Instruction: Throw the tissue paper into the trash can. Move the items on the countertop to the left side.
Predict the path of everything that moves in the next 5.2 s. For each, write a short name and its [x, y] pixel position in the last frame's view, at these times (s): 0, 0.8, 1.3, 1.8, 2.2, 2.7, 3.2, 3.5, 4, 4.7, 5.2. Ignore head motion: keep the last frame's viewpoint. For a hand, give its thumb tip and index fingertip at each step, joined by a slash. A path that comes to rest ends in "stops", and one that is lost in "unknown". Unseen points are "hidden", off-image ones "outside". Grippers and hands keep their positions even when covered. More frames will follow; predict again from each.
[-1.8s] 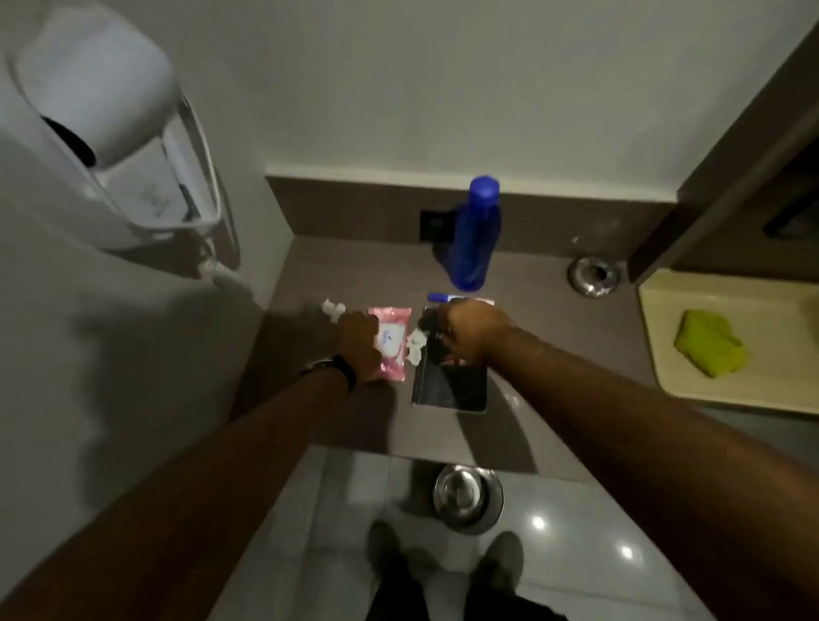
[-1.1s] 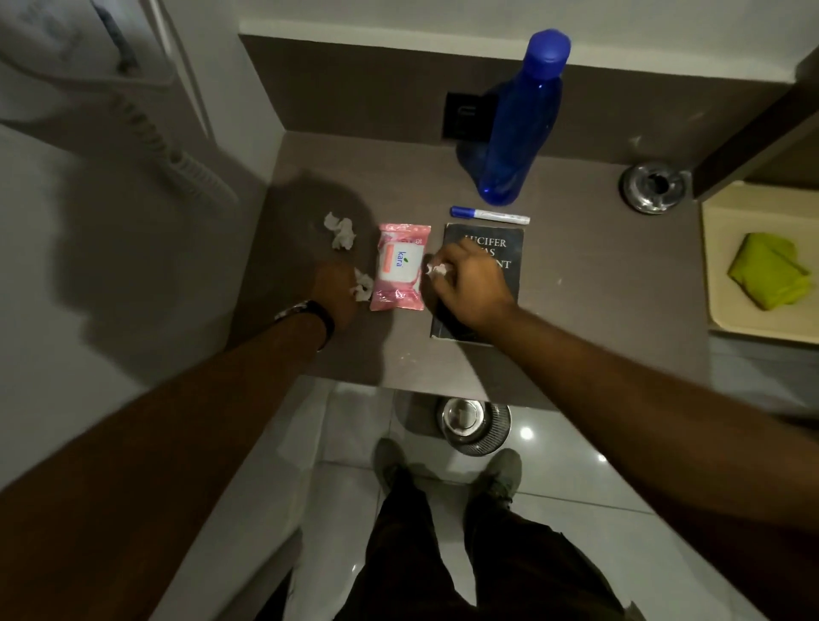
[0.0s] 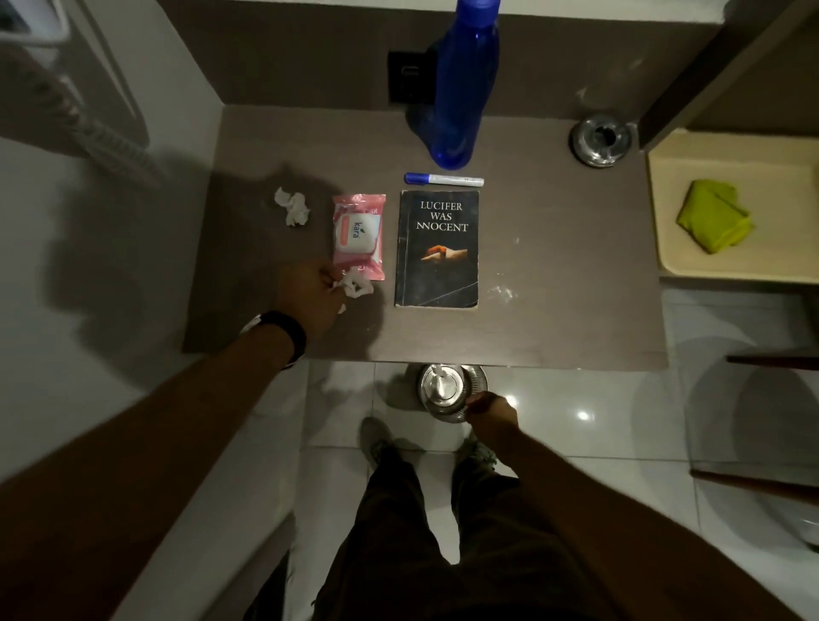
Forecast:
crumpled white tissue: [354, 284] [466, 413] hidden hidden hidden hidden hidden hidden hidden hidden hidden
crumpled white tissue: [292, 206] [292, 206] [292, 206] [292, 206] [278, 203] [378, 373] hidden hidden hidden hidden hidden
left hand: [345, 287]/[342, 287] [423, 377]/[426, 367] [355, 349]/[361, 346] [278, 278]/[280, 271] [291, 317]/[280, 279] [294, 322]/[272, 272] [293, 320]/[276, 272] [292, 318]/[281, 274] [402, 235]/[399, 225] [552, 256]/[556, 244] [511, 264]/[506, 248]
right hand: [465, 414]/[468, 413] [464, 403]/[465, 400] [454, 411]/[462, 410] [344, 287]/[339, 290] [288, 233]/[280, 204] [369, 377]/[364, 366] [454, 394]/[460, 384] [455, 442]/[456, 436] [612, 261]/[606, 260] [668, 232]/[698, 221] [697, 227]/[714, 219]

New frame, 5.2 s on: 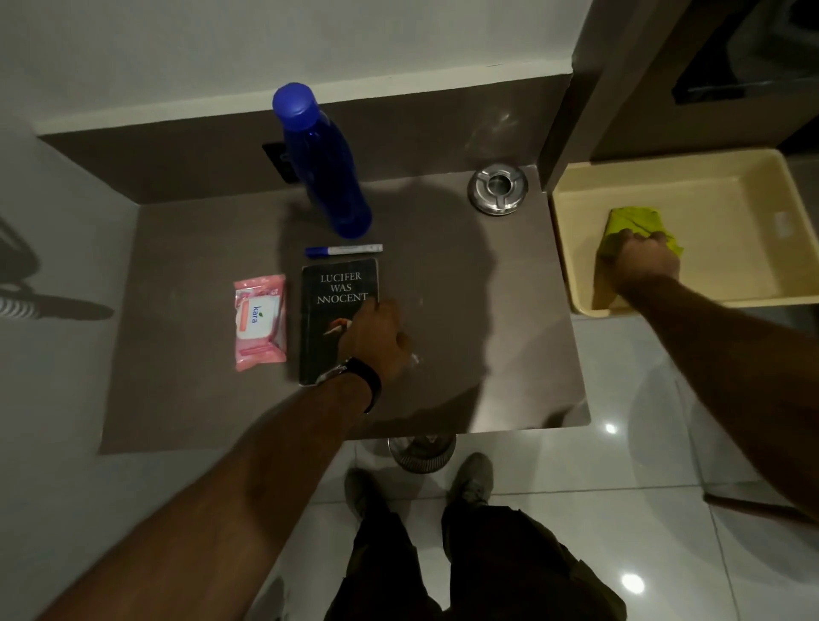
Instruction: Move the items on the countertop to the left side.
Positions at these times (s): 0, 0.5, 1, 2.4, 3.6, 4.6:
pink wet wipes pack: [260, 321] [262, 317] [171, 268] [147, 238] stops
black paperback book: [337, 319] [337, 319] [337, 319] [233, 348] [111, 371] [139, 360]
white marker with blue cap: [344, 250] [344, 250] [344, 250] [344, 250] [221, 257] [173, 279]
left hand: [402, 334]/[397, 316] [281, 336]/[228, 318] [193, 285]/[140, 274] [188, 380]/[191, 374] [172, 340]/[155, 321] [157, 385]/[144, 368]
right hand: [615, 261]/[633, 249] [564, 225]/[580, 220] [445, 259]/[460, 250] [265, 350]/[258, 346] [201, 266]/[207, 251] [303, 206]/[347, 183]

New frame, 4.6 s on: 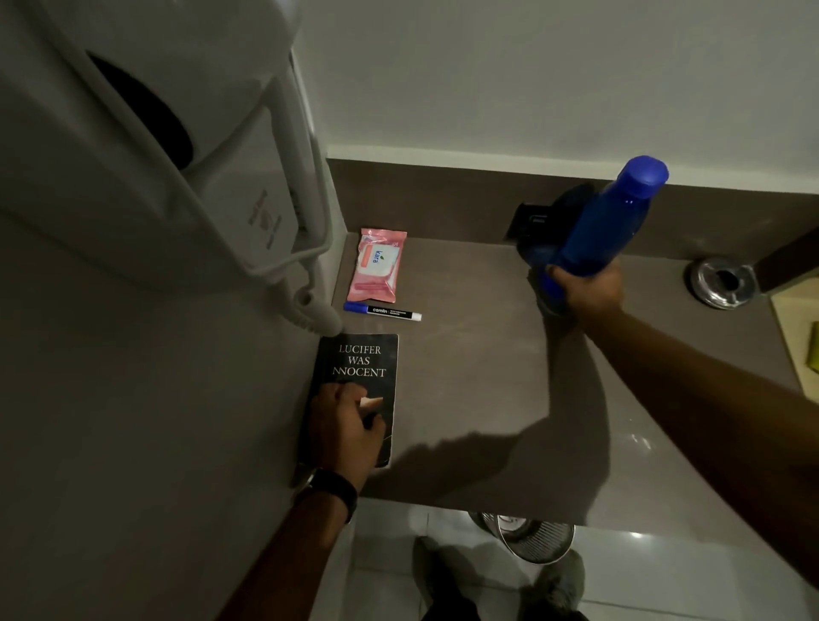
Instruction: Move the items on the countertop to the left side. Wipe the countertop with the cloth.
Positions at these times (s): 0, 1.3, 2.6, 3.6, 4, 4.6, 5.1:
blue water bottle: [601, 230] [414, 218] stops
round steel ashtray: [722, 283] [721, 276] [462, 260] stops
yellow-green cloth: [814, 348] [814, 348] [814, 348] outside [646, 393] [776, 433] [435, 482]
left hand: [379, 423]/[369, 402] [390, 418]/[381, 401] [383, 447]/[370, 409] [453, 399]/[444, 360] [452, 397]/[439, 360] [447, 392]/[442, 377] [453, 400]/[439, 373]
right hand: [549, 268]/[590, 253] [690, 294]/[741, 281] [600, 333]/[610, 314] outside [621, 427]/[623, 408] [748, 444]/[752, 450] [441, 527]/[442, 515]

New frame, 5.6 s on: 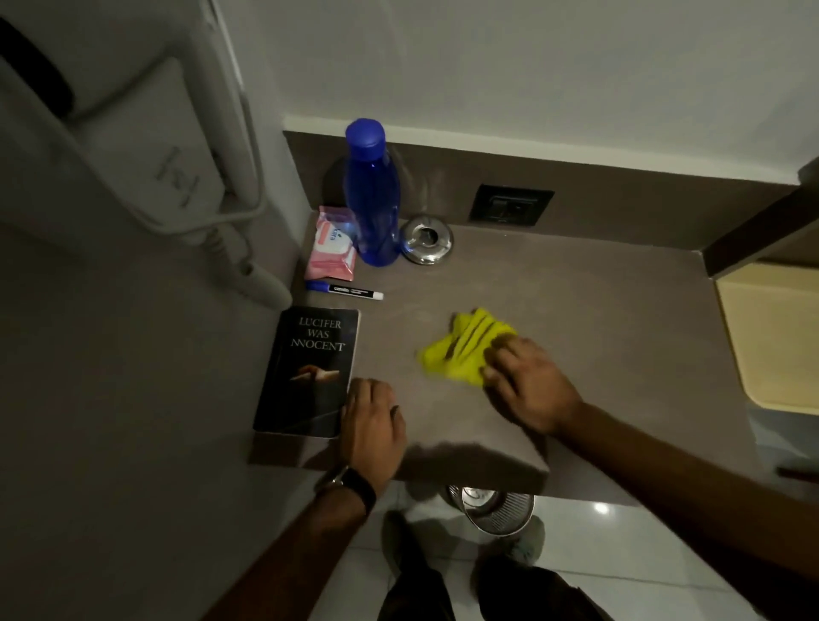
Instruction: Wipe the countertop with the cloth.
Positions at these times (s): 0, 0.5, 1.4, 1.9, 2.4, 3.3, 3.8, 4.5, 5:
yellow-green cloth: [470, 347] [401, 295] [461, 349] [545, 252] [613, 273] [531, 421] [439, 304] [479, 355] [665, 316]
left hand: [396, 412]/[391, 403] [409, 417]/[394, 420] [407, 398]/[396, 400] [408, 398]/[396, 394] [409, 399]/[397, 397] [406, 390]/[401, 395] [412, 397]/[402, 400] unknown
right hand: [489, 370]/[491, 359] [401, 316]/[396, 280] [460, 395]/[444, 355] [534, 277]/[533, 245] [584, 296]/[600, 274] [514, 471]/[508, 417] [425, 353]/[416, 309] [468, 397]/[459, 354] [645, 344]/[643, 319]

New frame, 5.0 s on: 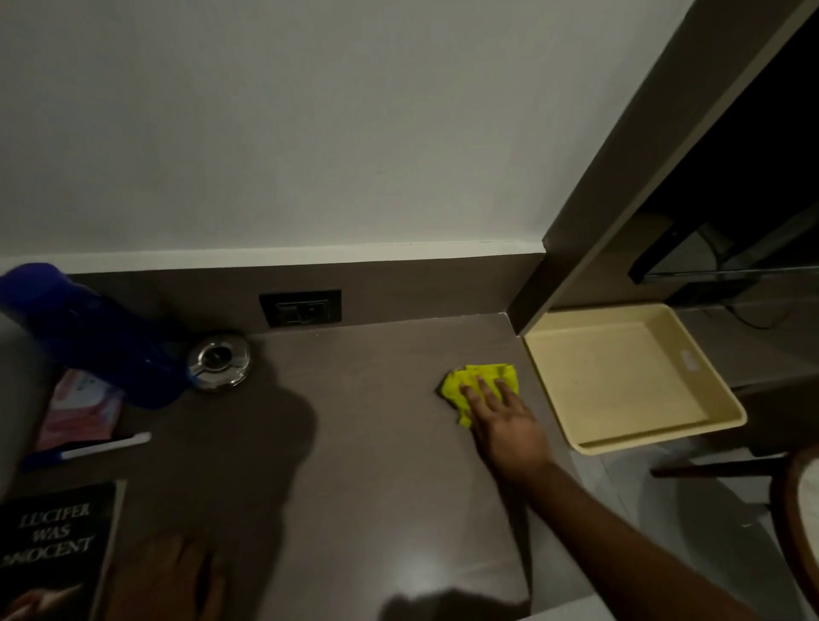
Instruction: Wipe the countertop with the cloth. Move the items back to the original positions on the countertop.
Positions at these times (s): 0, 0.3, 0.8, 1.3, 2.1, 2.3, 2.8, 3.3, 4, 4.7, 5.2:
black paperback book: [51, 574] [51, 574] [51, 574] [51, 574] [171, 557] [276, 533] [339, 521] [341, 516] stops
white marker with blue cap: [88, 449] [88, 449] [88, 449] [88, 449] [88, 449] [88, 449] [88, 449] [128, 442] [351, 405] [355, 421] [330, 424]
yellow-green cloth: [479, 389] [549, 352] [601, 386] [609, 389] stops
left hand: [246, 551]/[207, 580] [327, 440]/[310, 454] [379, 440]/[360, 447] [283, 454]/[264, 471] [191, 554]/[147, 515] [296, 533]/[271, 476] [315, 534]/[289, 492] [120, 419]/[100, 393] [324, 407]/[327, 399] [336, 407]/[336, 391] [144, 329]/[63, 315]
right hand: [470, 422]/[466, 393] [560, 361]/[557, 343] [601, 386]/[606, 396] [561, 380]/[559, 364] [272, 560]/[291, 574] [291, 536]/[317, 522] [365, 527]/[382, 502] [369, 518]/[386, 493] [375, 518]/[391, 496] [374, 508]/[395, 484] [345, 442]/[357, 425]

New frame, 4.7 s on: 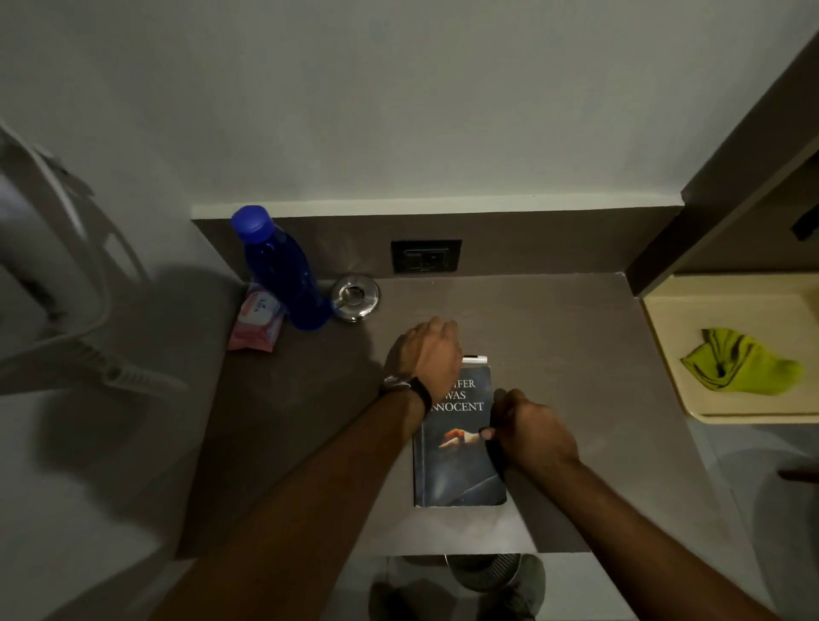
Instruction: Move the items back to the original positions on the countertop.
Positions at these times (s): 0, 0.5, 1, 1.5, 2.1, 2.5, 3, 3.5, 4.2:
pink wet wipes pack: [257, 319] [257, 319] [257, 319] [257, 319] [257, 319] [257, 319] [257, 319] [271, 303] [380, 444]
white marker with blue cap: [466, 360] [446, 359] stops
blue water bottle: [282, 269] [282, 265] [338, 252] [457, 259] [443, 271] stops
round steel ashtray: [353, 297] [353, 297] [353, 297] [353, 297] [358, 301] [420, 345] [593, 298] [586, 296] [595, 295]
left hand: [455, 342]/[453, 330] [314, 262]/[260, 248] [373, 253]/[338, 241] [483, 268]/[447, 234] [360, 319]/[355, 298] [429, 379]/[424, 361] [343, 346]/[324, 319] [289, 327]/[252, 302] [415, 477]/[365, 439]
right hand: [483, 431]/[503, 415] [464, 370]/[474, 358] [433, 442]/[445, 404] [442, 289]/[467, 256] [439, 328]/[464, 273] [466, 354]/[463, 359] [606, 299]/[604, 307] [595, 293]/[613, 313] [596, 347]/[606, 354]

